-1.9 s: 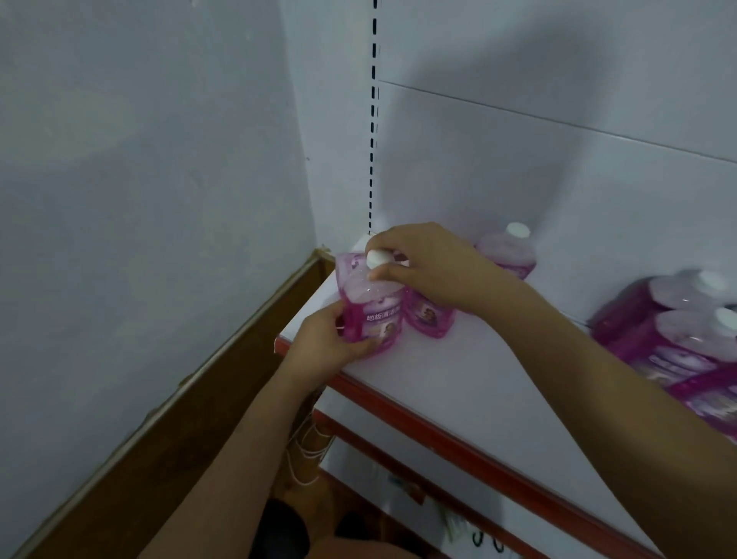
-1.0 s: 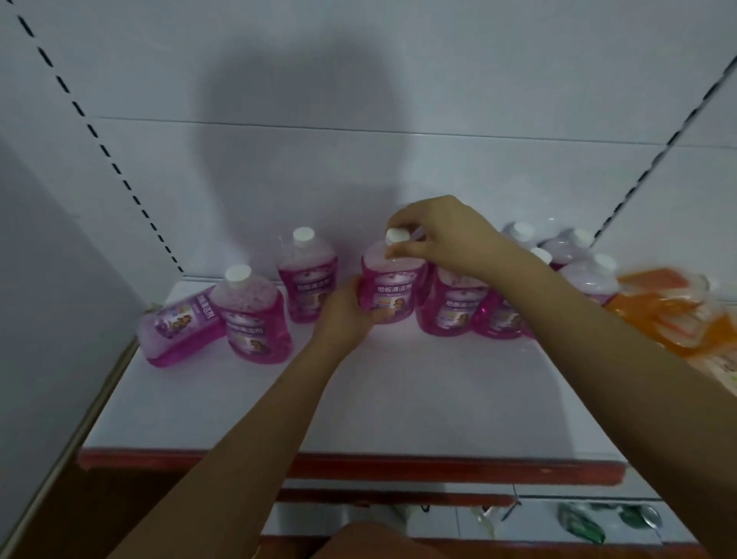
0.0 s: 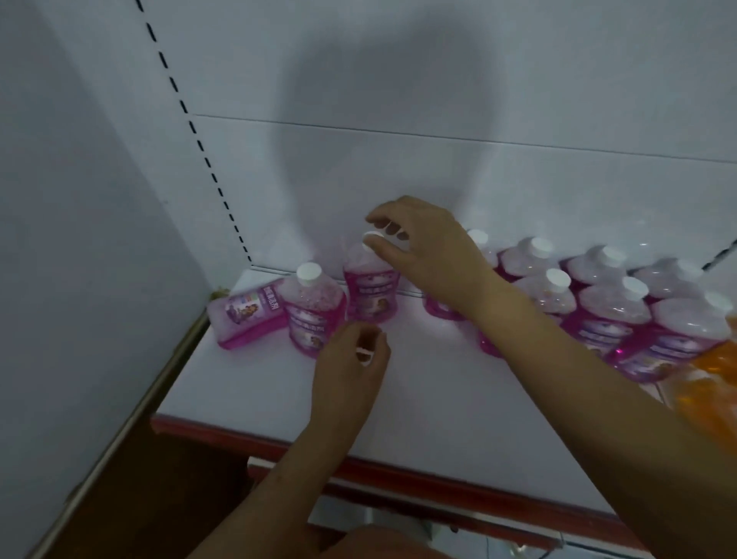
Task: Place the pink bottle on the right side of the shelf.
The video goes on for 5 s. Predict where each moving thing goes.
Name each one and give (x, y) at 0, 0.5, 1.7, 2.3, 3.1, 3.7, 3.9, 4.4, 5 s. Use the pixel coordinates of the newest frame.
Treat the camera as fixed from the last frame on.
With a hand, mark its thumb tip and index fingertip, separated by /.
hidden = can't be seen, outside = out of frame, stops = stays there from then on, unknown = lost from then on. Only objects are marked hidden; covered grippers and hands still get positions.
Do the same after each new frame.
pink bottle: (313, 309) (313, 315) (461, 307) stops
pink bottle: (372, 282) (372, 282) (372, 282) (369, 282) (401, 272) (405, 249) stops
pink bottle: (249, 312) (249, 312) (249, 312) (249, 312) (249, 312) (274, 305) (270, 308) (287, 310) (388, 301)
left hand: (379, 339)/(379, 336) (334, 357)/(296, 323) (459, 335)/(441, 316) (369, 318)/(348, 294) (389, 298)/(380, 276) (251, 309)/(235, 290) (244, 330)/(224, 309) (270, 335)/(239, 306) (377, 332)/(365, 305)
right hand: (368, 236)/(370, 221) (306, 283)/(309, 274) (475, 276)/(465, 263) (372, 249)/(364, 224) (408, 240)/(405, 228) (304, 228)/(303, 222) (309, 275)/(309, 290) (299, 251)/(290, 253) (381, 265)/(373, 264)

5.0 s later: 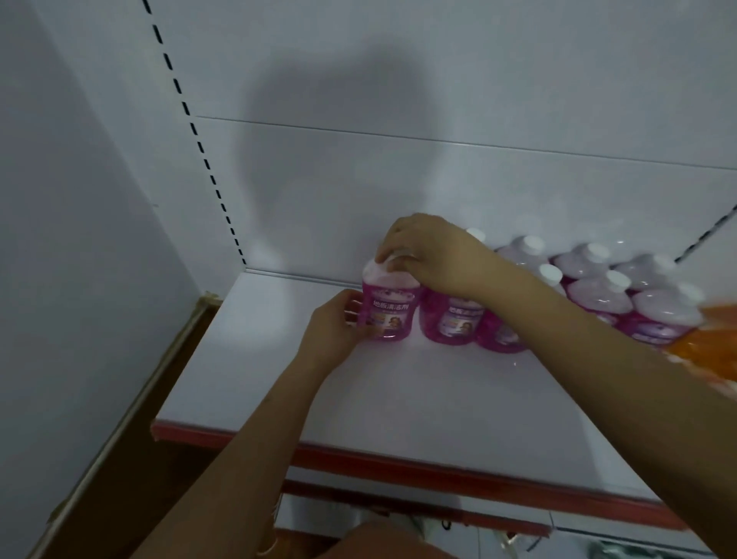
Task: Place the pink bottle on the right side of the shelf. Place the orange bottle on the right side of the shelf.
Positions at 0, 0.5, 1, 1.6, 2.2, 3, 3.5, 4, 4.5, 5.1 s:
left hand: (381, 329)/(368, 304) (399, 325)/(382, 302) (435, 347)/(430, 322) outside outside/(717, 420) outside outside outside outside outside
right hand: (388, 263)/(379, 262) (411, 259)/(401, 262) (443, 221)/(435, 193) outside outside outside outside outside outside outside

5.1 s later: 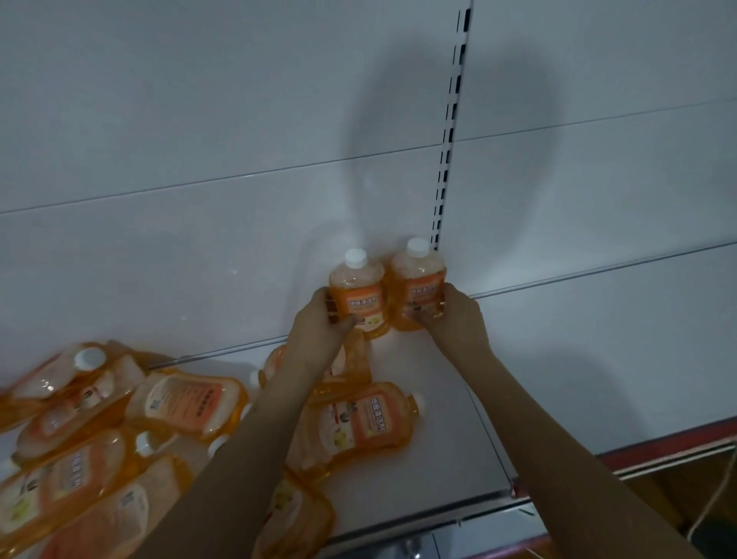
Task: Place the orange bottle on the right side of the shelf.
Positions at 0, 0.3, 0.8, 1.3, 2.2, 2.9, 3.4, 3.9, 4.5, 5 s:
orange bottle: (417, 287) (413, 288) (406, 266) stops
orange bottle: (358, 295) (355, 295) (349, 283) stops
orange bottle: (356, 424) (356, 424) (361, 423) (405, 380) (422, 313) (417, 318) stops
orange bottle: (317, 363) (317, 363) (317, 363) (317, 363) (317, 363) (317, 363) (309, 373) (340, 355) (358, 335) (332, 344)
left hand: (359, 311)/(340, 292) (342, 316)/(325, 289) (348, 464)/(331, 381) (408, 430)/(362, 360) (418, 330)/(404, 316) (345, 377)/(329, 360) (344, 396)/(340, 389) (363, 369)/(345, 353) (370, 350)/(351, 330) (243, 460)/(239, 480)
right hand: (403, 309)/(428, 298) (408, 310)/(445, 278) (397, 384)/(407, 402) (423, 357)/(435, 333) (428, 312)/(419, 268) (323, 318)/(312, 297) (280, 408)/(278, 354) (292, 348)/(306, 302) (353, 305)/(351, 283) (244, 380)/(254, 359)

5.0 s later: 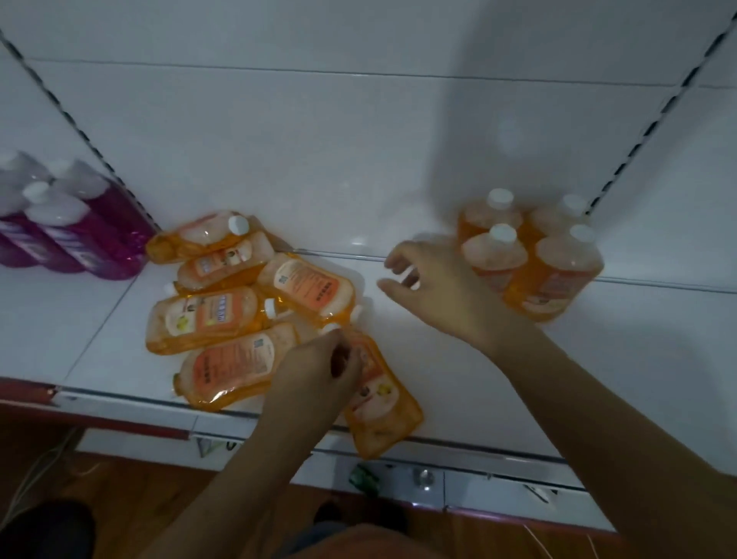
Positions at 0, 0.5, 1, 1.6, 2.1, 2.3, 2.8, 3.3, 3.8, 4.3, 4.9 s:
orange bottle: (373, 394) (356, 393) (363, 362) (393, 250) (421, 240) (420, 236) (407, 219) stops
orange bottle: (309, 288) (309, 288) (309, 288) (309, 288) (309, 288) (309, 288) (309, 288) (299, 288) (317, 274) (398, 266) (413, 268)
left hand: (359, 347)/(352, 362) (341, 387)/(333, 397) (364, 384)/(356, 357) (406, 282)/(394, 247) (421, 266)/(410, 237) (418, 264)/(406, 229) (331, 275)/(326, 243) (260, 337)/(261, 303) (312, 307)/(301, 263) (407, 305)/(392, 272) (409, 290)/(394, 257)
right hand: (377, 280)/(385, 266) (326, 340)/(340, 338) (367, 302)/(372, 306) (398, 203)/(405, 195) (425, 215)/(433, 203) (434, 206)/(438, 196) (419, 178)/(417, 171) (293, 327)/(312, 270) (320, 262)/(327, 237) (401, 235)/(411, 220) (420, 238)/(431, 207)

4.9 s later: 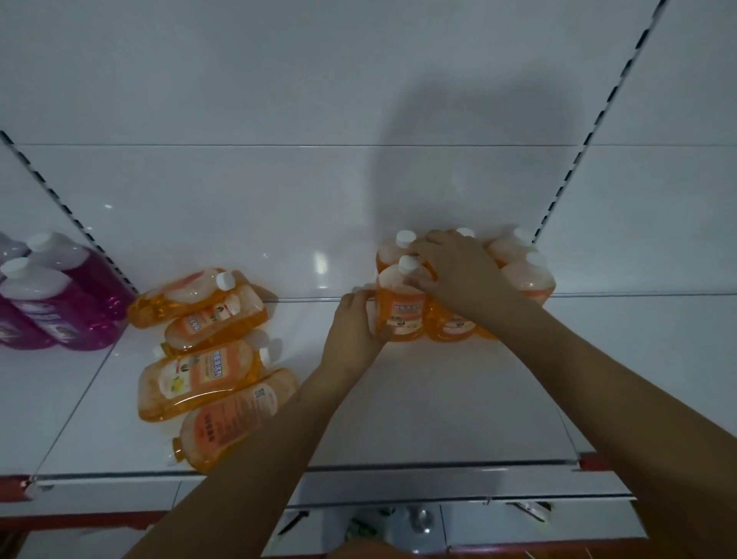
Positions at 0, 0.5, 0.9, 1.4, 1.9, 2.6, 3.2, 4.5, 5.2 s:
orange bottle: (235, 420) (235, 420) (218, 428) (212, 446) (257, 380) (344, 277) (344, 274) (335, 259) (335, 259)
orange bottle: (203, 376) (203, 376) (203, 376) (203, 376) (203, 376) (203, 376) (203, 376) (234, 368) (336, 308)
left hand: (398, 323)/(380, 294) (221, 440)/(198, 415) (163, 494)/(165, 467) (173, 473)/(165, 445) (261, 404)/(255, 383) (342, 298)/(336, 283) (336, 304)/(327, 283) (228, 413)/(220, 395) (338, 340)/(324, 321)
right hand: (405, 275)/(410, 248) (250, 362)/(240, 329) (203, 481)/(174, 413) (189, 472)/(172, 402) (250, 325)/(250, 321) (338, 251)/(331, 237) (338, 242)/(333, 224) (230, 311)/(225, 301) (332, 275)/(328, 266)

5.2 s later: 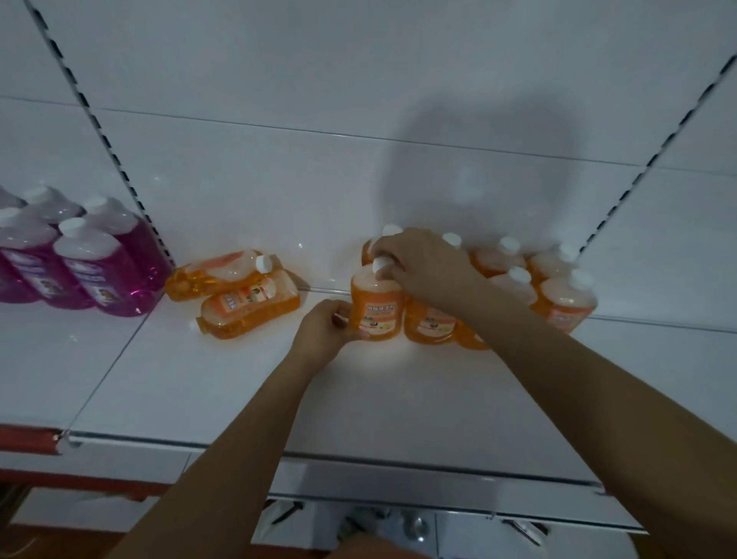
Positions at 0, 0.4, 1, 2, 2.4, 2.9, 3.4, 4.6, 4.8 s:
orange bottle: (375, 302) (382, 297) (359, 292) stops
orange bottle: (217, 273) (217, 273) (217, 273) (182, 214) (267, 228) (269, 240) (165, 207) stops
orange bottle: (248, 303) (248, 303) (248, 303) (248, 303) (248, 303) (248, 303) (255, 302) (244, 303) (285, 295)
left hand: (370, 334)/(358, 315) (374, 321)/(368, 303) (189, 343)/(180, 329) (228, 261)/(228, 241) (314, 271)/(312, 256) (320, 280)/(313, 277) (232, 319)/(223, 292) (255, 336)/(258, 311) (288, 333)/(289, 306)
right hand: (379, 269)/(374, 259) (386, 266)/(383, 247) (246, 251)/(262, 241) (236, 194)/(250, 185) (301, 207)/(321, 204) (318, 233)/(328, 222) (266, 210)/(268, 194) (219, 259)/(232, 246) (276, 256)/(279, 242)

